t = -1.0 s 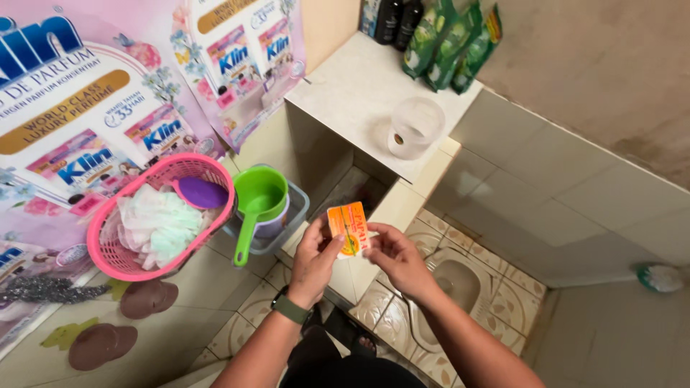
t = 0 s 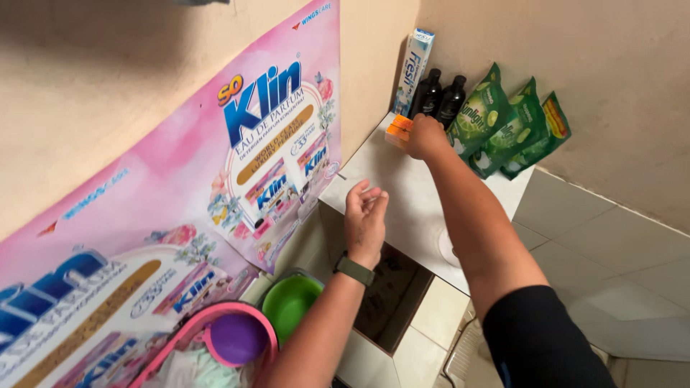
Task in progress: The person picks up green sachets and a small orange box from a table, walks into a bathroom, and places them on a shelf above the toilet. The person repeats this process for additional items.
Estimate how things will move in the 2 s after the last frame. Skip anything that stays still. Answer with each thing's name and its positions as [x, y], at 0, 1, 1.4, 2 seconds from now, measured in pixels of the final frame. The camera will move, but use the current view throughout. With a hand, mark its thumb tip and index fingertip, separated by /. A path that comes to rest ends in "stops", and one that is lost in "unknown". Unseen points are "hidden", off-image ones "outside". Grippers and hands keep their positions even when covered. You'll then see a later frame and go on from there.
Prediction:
left hand: [385, 195]/[369, 182] [399, 214]/[391, 201] [421, 302]/[430, 299] outside
right hand: [405, 145]/[418, 126] [408, 121]/[407, 100] [464, 302]/[458, 270] outside

